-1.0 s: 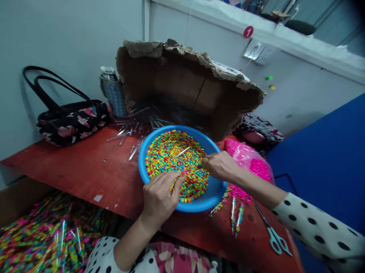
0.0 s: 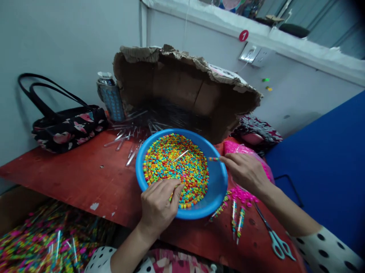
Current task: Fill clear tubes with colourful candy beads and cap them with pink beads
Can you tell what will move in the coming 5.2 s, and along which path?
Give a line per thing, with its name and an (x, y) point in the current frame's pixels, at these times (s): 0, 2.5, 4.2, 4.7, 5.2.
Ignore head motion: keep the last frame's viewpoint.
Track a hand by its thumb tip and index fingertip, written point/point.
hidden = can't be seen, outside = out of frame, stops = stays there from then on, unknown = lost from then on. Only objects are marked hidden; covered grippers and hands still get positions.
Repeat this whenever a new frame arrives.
clear tube of candy beads: (216, 159) (238, 184) (233, 194) (240, 198) (243, 207)
clear tube of candy beads: (234, 217) (234, 217) (233, 210) (231, 213) (242, 213)
clear tube of candy beads: (240, 223) (240, 223) (241, 216) (235, 218) (244, 217)
left hand: (180, 187)/(182, 186) (181, 185)/(184, 184) (234, 223)/(228, 190) (225, 204)/(226, 193) (226, 205)/(226, 198)

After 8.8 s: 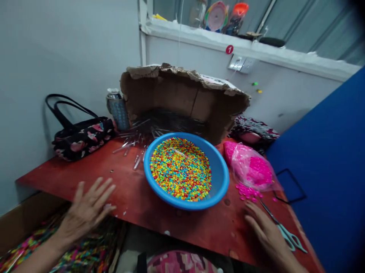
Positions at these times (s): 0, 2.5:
left hand: (109, 206)/(111, 189) (142, 200)/(144, 189)
right hand: (246, 217)/(243, 205) (238, 250)/(231, 224)

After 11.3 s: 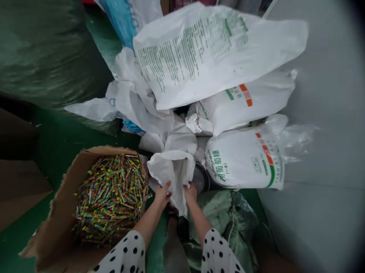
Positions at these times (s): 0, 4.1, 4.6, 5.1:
white woven sack: (173, 177) (185, 245) (184, 254) (180, 266)
stainless steel bowl: (201, 177) hidden hidden outside
left hand: (170, 181)/(166, 183) (180, 245)/(180, 239) (117, 267)/outside outside/(181, 271)

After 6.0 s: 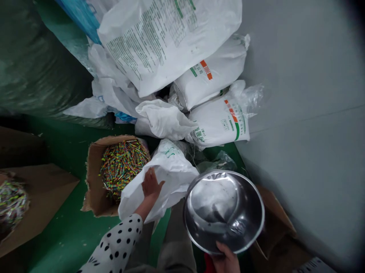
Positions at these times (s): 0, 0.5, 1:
white woven sack: (163, 180) (160, 186) (149, 192)
stainless steel bowl: (224, 213) (238, 201) (199, 178)
left hand: (162, 180)/(153, 169) (159, 151)/(161, 154) (161, 144)/(159, 145)
right hand: (218, 242)/(218, 232) (226, 231)/(230, 217) (199, 208)/(206, 197)

